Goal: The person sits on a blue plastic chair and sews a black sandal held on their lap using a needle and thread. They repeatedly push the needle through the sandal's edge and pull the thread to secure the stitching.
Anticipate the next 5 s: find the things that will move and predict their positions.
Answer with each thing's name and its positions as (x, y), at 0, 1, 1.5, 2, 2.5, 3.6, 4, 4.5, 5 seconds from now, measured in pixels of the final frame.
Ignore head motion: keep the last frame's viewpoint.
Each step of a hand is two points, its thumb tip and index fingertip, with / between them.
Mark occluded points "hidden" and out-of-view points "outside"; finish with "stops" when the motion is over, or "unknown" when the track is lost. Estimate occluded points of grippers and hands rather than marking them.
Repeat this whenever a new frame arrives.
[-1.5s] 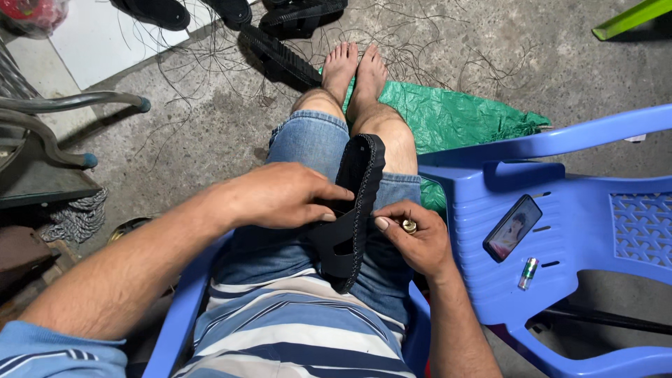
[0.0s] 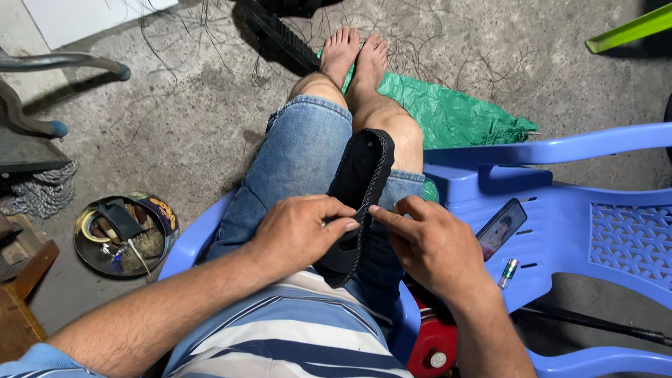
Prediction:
black sandal with stitched edge: (356, 208) (349, 202) (364, 203) (374, 213) (385, 216) (429, 250) (382, 219) (369, 218) (369, 218)
brass-handled sewing awl: (391, 218) (383, 215) (386, 215) (397, 226) (408, 238) (405, 224) (411, 224) (456, 209) (337, 218)
thin dark sewing thread: hidden (337, 214) (361, 210) (391, 217) hidden (375, 222) (371, 215) (334, 203) (299, 203)
left hand: (352, 221)/(355, 213) (298, 215)/(301, 211) (346, 212)/(356, 196) (368, 216)/(385, 197) (364, 233)/(367, 227) (332, 224)/(346, 238) (342, 214)/(356, 194) (250, 142)/(262, 145) (246, 223)/(295, 123)
right hand: (393, 229)/(373, 216) (384, 229)/(371, 209) (377, 233)/(372, 209) (436, 254)/(413, 214) (386, 231)/(390, 244) (384, 219)/(382, 213) (381, 219)/(382, 213) (436, 211)/(444, 187) (309, 209)/(322, 196)

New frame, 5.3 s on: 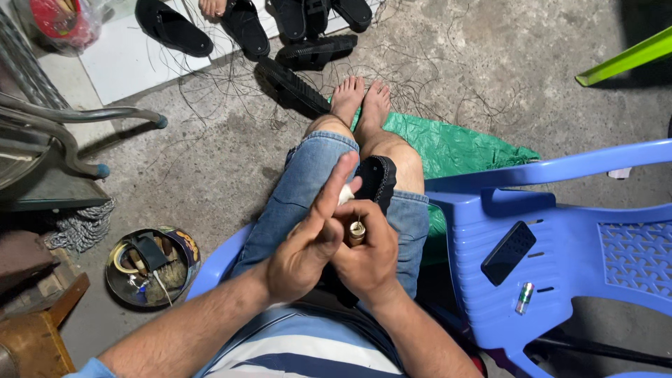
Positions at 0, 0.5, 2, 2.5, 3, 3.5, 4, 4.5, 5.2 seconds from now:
black sandal with stitched edge: (373, 200) (363, 224) (366, 220) (368, 223) (369, 222) (366, 226) (362, 227) (368, 224) (360, 226)
brass-handled sewing awl: (356, 231) (399, 227) hidden hidden (412, 236) (423, 240) (410, 238) (417, 235) (448, 252)
thin dark sewing thread: hidden hidden hidden (402, 228) (384, 226) (366, 224) (349, 222) (335, 218) (315, 213)
left hand: (332, 233)/(347, 161) (363, 238)/(365, 212) (362, 229)/(374, 222) (368, 227)/(384, 213) (371, 228)/(375, 222) (359, 240)/(365, 235) (333, 224)/(328, 221) (356, 230)/(366, 202) (259, 158)/(244, 153)
right hand: (325, 224)/(336, 215) (406, 244)/(388, 224) (386, 242)/(376, 226) (446, 260)/(420, 224) (390, 232)/(385, 231) (402, 242)/(399, 244) (397, 243)/(398, 221) (394, 228)/(391, 227) (452, 263)/(436, 239)

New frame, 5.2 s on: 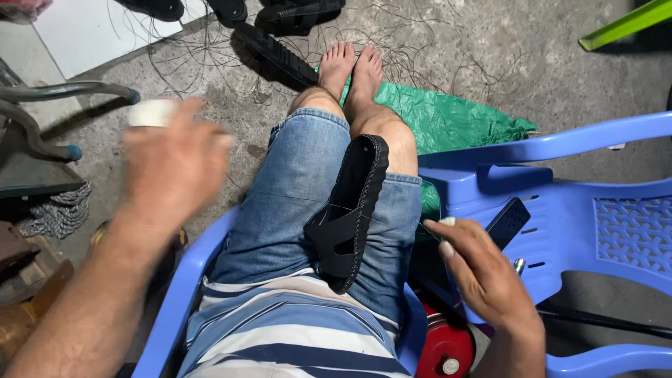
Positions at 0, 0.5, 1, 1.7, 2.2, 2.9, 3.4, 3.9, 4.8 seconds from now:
brass-handled sewing awl: (443, 239) (412, 225) (383, 211) (379, 208) (382, 207) hidden hidden (402, 220) (402, 217)
thin dark sewing thread: (299, 200) (326, 204) (352, 209) (343, 209) (338, 209) (369, 208) (392, 207) (374, 207) (340, 206)
left hand: (232, 141)/(216, 135) (346, 221)/(344, 209) (343, 219)/(346, 208) (353, 217)/(357, 210) (298, 209)/(300, 209) (344, 218)/(382, 195) (374, 234)/(386, 197) (356, 234)/(362, 226) (317, 212)/(313, 212)
right hand: (447, 251)/(430, 225) (453, 283)/(430, 244) (390, 225)/(368, 210) (382, 212)/(369, 209) (380, 220)/(373, 203) (378, 228)/(368, 204) (431, 246)/(404, 207) (385, 215)/(386, 217) (382, 210)/(380, 206)

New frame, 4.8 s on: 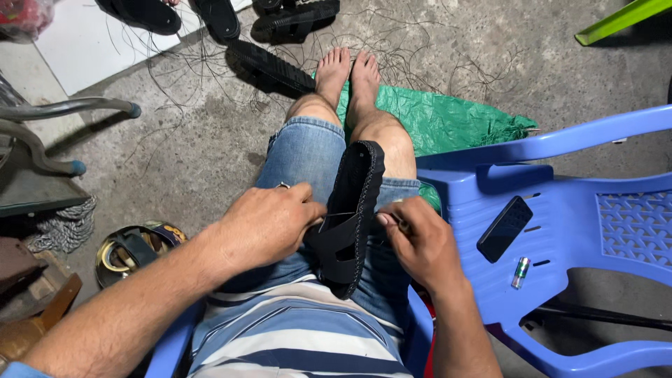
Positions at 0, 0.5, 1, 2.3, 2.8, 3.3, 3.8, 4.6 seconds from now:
brass-handled sewing awl: (400, 223) (405, 220) (410, 227) (383, 214) (379, 210) (382, 210) (396, 217) (419, 230)
thin dark sewing thread: (338, 214) (363, 214) (371, 222) hidden hidden hidden hidden hidden
left hand: (315, 221)/(312, 221) (347, 220)/(350, 199) (357, 240)/(368, 198) (354, 218)/(357, 214) (347, 214)/(353, 214) (339, 216)/(343, 217) (363, 222)/(371, 222) (345, 204)/(383, 194)
right hand: (380, 216)/(378, 213) (378, 214)/(375, 210) (385, 229)/(392, 233) (390, 229)/(369, 210) (375, 216)/(364, 210) (381, 222)/(364, 207) (380, 228)/(368, 216) (406, 238)/(400, 198)

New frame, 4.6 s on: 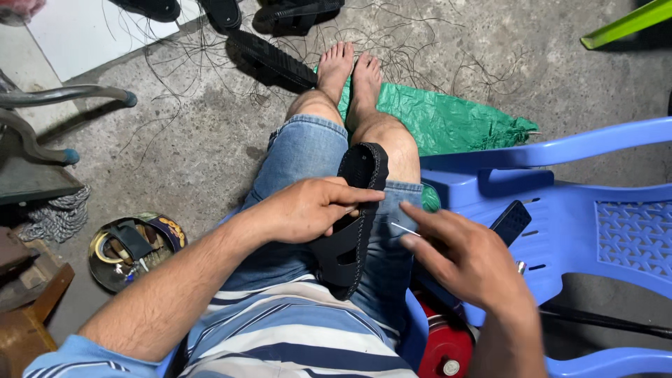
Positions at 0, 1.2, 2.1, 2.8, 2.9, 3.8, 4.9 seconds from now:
brass-handled sewing awl: (420, 236) (581, 212) (407, 224) (406, 222) (394, 221) (383, 212) (384, 213)
thin dark sewing thread: hidden (339, 213) hidden (311, 202) (310, 201) hidden hidden
left hand: (346, 207)/(385, 198) (318, 220)/(325, 210) (349, 205)/(357, 193) (138, 148)/(121, 130) (207, 169)/(233, 135) (355, 218)/(362, 212) (350, 213)/(380, 181)
right hand: (407, 244)/(403, 203) (573, 185)/(579, 169) (380, 216)/(378, 214) (409, 237)/(388, 212) (399, 237)/(378, 214) (388, 225)/(372, 211) (384, 225)/(366, 210)

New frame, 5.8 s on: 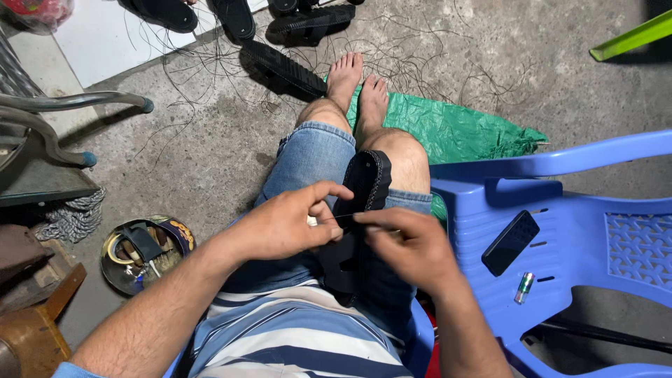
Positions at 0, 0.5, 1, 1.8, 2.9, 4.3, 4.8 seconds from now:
black sandal with stitched edge: (355, 226) (352, 226) (355, 231) (354, 227) (355, 229) (359, 210) (361, 212)
brass-handled sewing awl: (386, 228) (489, 209) (393, 217) (404, 225) (395, 220) (401, 219) (407, 222)
left hand: (332, 232)/(349, 198) (320, 220)/(327, 218) (330, 222)/(344, 229) (347, 212)/(360, 194) (358, 231)/(361, 211) (372, 237)/(375, 228) (368, 240)/(371, 244)
right hand: (368, 230)/(357, 218) (481, 189)/(494, 177) (380, 221)/(386, 200) (382, 218)/(386, 224) (397, 232)/(386, 215) (394, 225)/(386, 216) (402, 229)/(397, 219)

